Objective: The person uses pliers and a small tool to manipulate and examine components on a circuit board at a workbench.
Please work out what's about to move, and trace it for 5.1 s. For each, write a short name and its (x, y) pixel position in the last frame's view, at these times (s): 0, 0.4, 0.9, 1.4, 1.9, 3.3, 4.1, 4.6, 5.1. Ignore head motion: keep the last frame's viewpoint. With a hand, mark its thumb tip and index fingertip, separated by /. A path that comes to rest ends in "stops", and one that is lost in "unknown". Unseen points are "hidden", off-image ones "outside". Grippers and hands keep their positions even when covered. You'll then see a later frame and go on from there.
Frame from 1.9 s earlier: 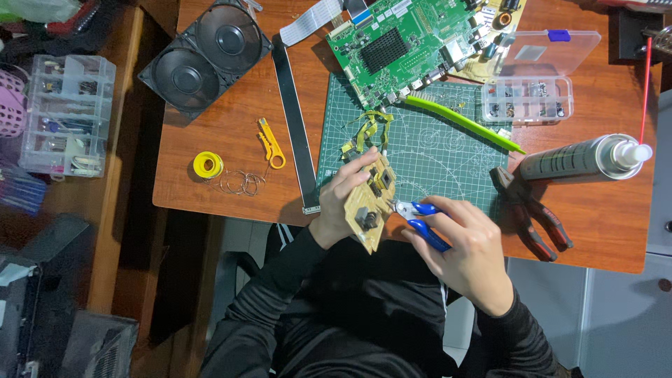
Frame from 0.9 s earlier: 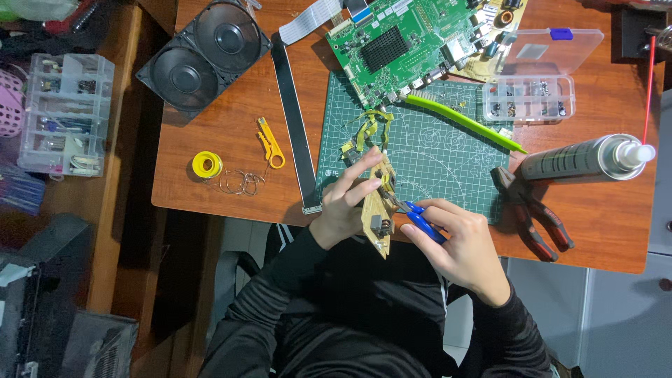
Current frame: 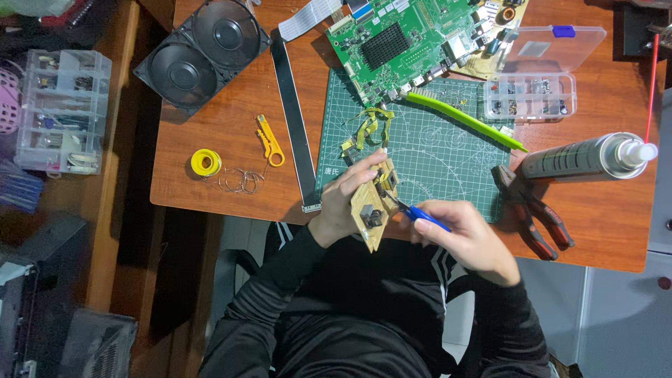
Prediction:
small tan circuit board: (374, 203) (370, 195) (374, 203) (383, 205) (388, 206) (397, 214) (395, 213) (407, 221) (375, 210)
blue-handled cutting pliers: (420, 215) (438, 190) (435, 189) (462, 210) stops
left hand: (401, 211)/(377, 175) (395, 215)/(372, 166) (398, 214)/(382, 164) (404, 219)/(393, 171) (403, 228)/(398, 178) (404, 224)/(408, 189) (405, 221)/(409, 186) (410, 228)/(421, 197) (401, 232)/(379, 186)
right hand: (415, 225)/(425, 248) (431, 197)/(448, 194) (432, 204)/(442, 192) (404, 202)/(401, 179) (400, 194)/(398, 181) (413, 195)/(404, 190) (412, 196)/(410, 191) (421, 188)/(417, 188) (422, 196)/(419, 199)

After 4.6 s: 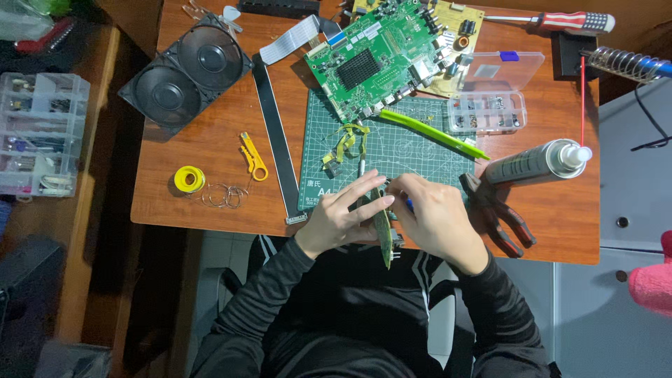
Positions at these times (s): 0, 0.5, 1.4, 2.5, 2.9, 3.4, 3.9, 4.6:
small tan circuit board: (385, 226) (356, 216) (345, 195) (363, 196) (400, 172) (405, 172) (400, 177) (393, 178)
left hand: (389, 232)/(397, 202) (381, 237)/(359, 194) (376, 214)/(342, 168) (380, 231)/(371, 176) (389, 223)/(374, 180) (373, 202)/(358, 195) (371, 205)/(355, 211) (353, 195)/(352, 208)
right hand: (397, 196)/(393, 195) (399, 202)/(396, 206) (394, 229)/(391, 230) (402, 220)/(412, 180) (426, 214)/(432, 195) (418, 210)/(436, 194) (408, 216)/(437, 190) (394, 210)/(390, 240)

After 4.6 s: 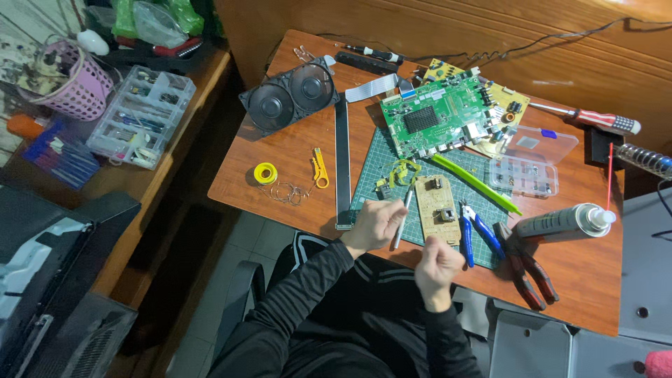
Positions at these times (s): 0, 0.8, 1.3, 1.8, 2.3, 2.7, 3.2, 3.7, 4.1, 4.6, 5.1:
left hand: (405, 210)/(399, 224) (417, 225)/(398, 230) (407, 215)/(401, 222) (408, 219)/(395, 224) (406, 218)/(404, 219) (398, 210)/(396, 212) (387, 209)/(387, 213) (334, 200)/(324, 218) (341, 211)/(338, 217) stops
right hand: (433, 236)/(424, 263) (428, 228)/(415, 226) (426, 231)/(412, 258) (429, 226)/(421, 220) (428, 224)/(420, 228) (427, 223)/(413, 238) (398, 225)/(402, 223) (405, 224)/(407, 231) (403, 223)/(405, 227) (392, 221)/(393, 228) (384, 218)/(383, 224)

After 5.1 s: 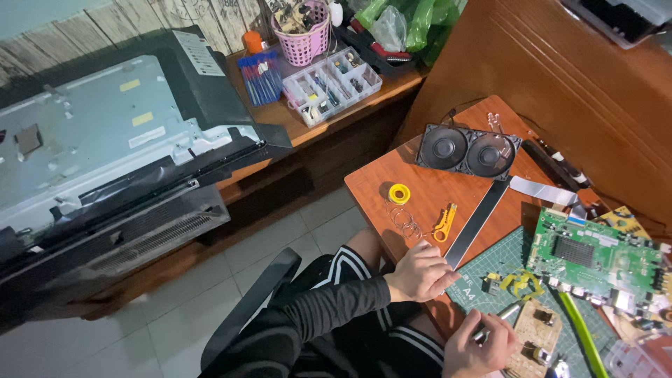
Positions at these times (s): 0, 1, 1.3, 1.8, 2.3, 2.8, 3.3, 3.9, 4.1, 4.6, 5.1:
left hand: (459, 274)/(445, 276) (459, 270)/(440, 272) (445, 260)/(439, 268) (371, 199)/(372, 205) (334, 143)/(330, 140) (325, 109)/(315, 96) (329, 121)/(318, 103) (329, 122)/(316, 104) (328, 122)/(313, 105) (333, 122)/(318, 102) (331, 121)/(318, 101)
right hand: (483, 310)/(480, 315) (464, 290)/(463, 299) (451, 265)/(452, 265) (389, 206)/(390, 204) (349, 98)/(351, 105) (340, 87)/(339, 90) (344, 101)/(339, 105) (340, 119)/(338, 112) (340, 117)/(338, 115) (341, 108)/(341, 115) (340, 95)/(340, 105)

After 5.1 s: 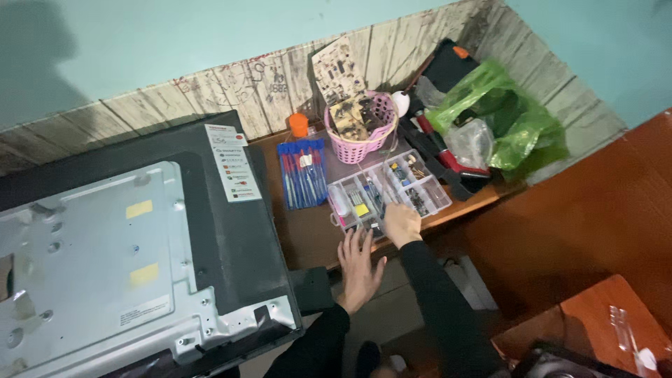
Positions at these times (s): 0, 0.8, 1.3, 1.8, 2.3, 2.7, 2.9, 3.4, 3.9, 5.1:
left hand: (384, 261)/(371, 233) (384, 261)/(368, 231) (383, 261)/(368, 230) (386, 267)/(372, 234) (388, 274)/(373, 241) (388, 270)/(371, 240) (389, 273)/(372, 241) (389, 273)/(373, 240) (389, 270)/(372, 238) (389, 272)/(379, 246)
right hand: (395, 212)/(392, 220) (398, 215)/(395, 221) (396, 219)/(394, 226) (387, 222)/(395, 227) (389, 223)/(391, 229) (410, 196)/(428, 194) (407, 198)/(432, 207) (405, 198)/(423, 217) (408, 198)/(408, 202) (403, 194)/(402, 199)

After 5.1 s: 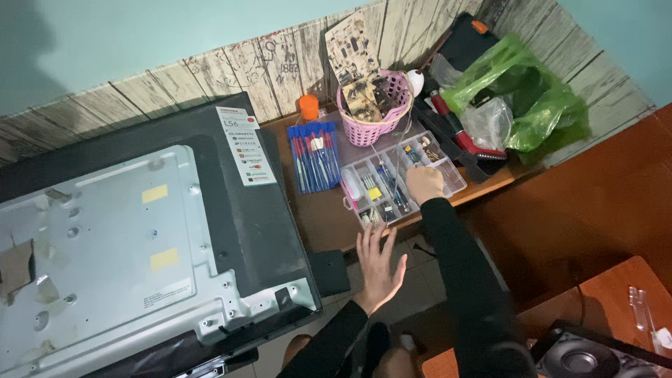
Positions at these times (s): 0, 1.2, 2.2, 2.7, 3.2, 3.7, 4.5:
tiny dark electronic component: hidden hidden (438, 326) outside outside outside outside
left hand: (406, 256)/(395, 230) (403, 240)/(393, 216) (439, 354)/(438, 330) outside outside outside outside
right hand: (416, 177)/(415, 182) (421, 187)/(422, 178) (445, 319)/(445, 318) outside outside outside outside

